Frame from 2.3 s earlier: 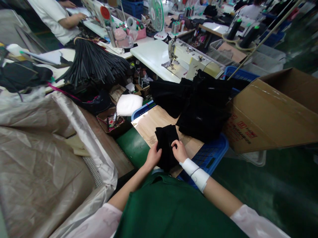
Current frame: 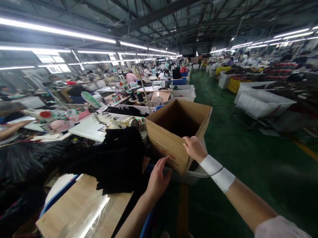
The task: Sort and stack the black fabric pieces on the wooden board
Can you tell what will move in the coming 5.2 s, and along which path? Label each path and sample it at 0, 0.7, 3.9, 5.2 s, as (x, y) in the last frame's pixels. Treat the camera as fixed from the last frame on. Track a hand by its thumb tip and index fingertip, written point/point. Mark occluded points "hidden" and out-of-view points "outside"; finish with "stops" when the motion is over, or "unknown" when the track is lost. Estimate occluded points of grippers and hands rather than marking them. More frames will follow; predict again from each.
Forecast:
black fabric bundle with label: hidden hidden (181, 141) (177, 111)
left hand: (169, 168)/(170, 158) (181, 143)/(183, 141) (176, 136)/(181, 140) (163, 110)/(175, 113)
right hand: (184, 143)/(183, 140) (195, 115)/(195, 115) (178, 136)/(180, 138) (183, 107)/(181, 110)

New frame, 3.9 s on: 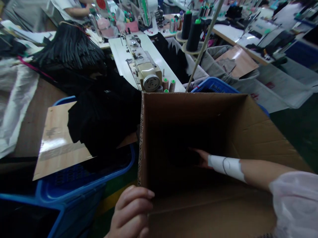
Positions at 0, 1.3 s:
black fabric bundle with label: (185, 156) (227, 144)
left hand: (141, 226)/(149, 232) (192, 119)/(215, 141)
right hand: (189, 148)/(188, 152) (255, 149)/(241, 143)

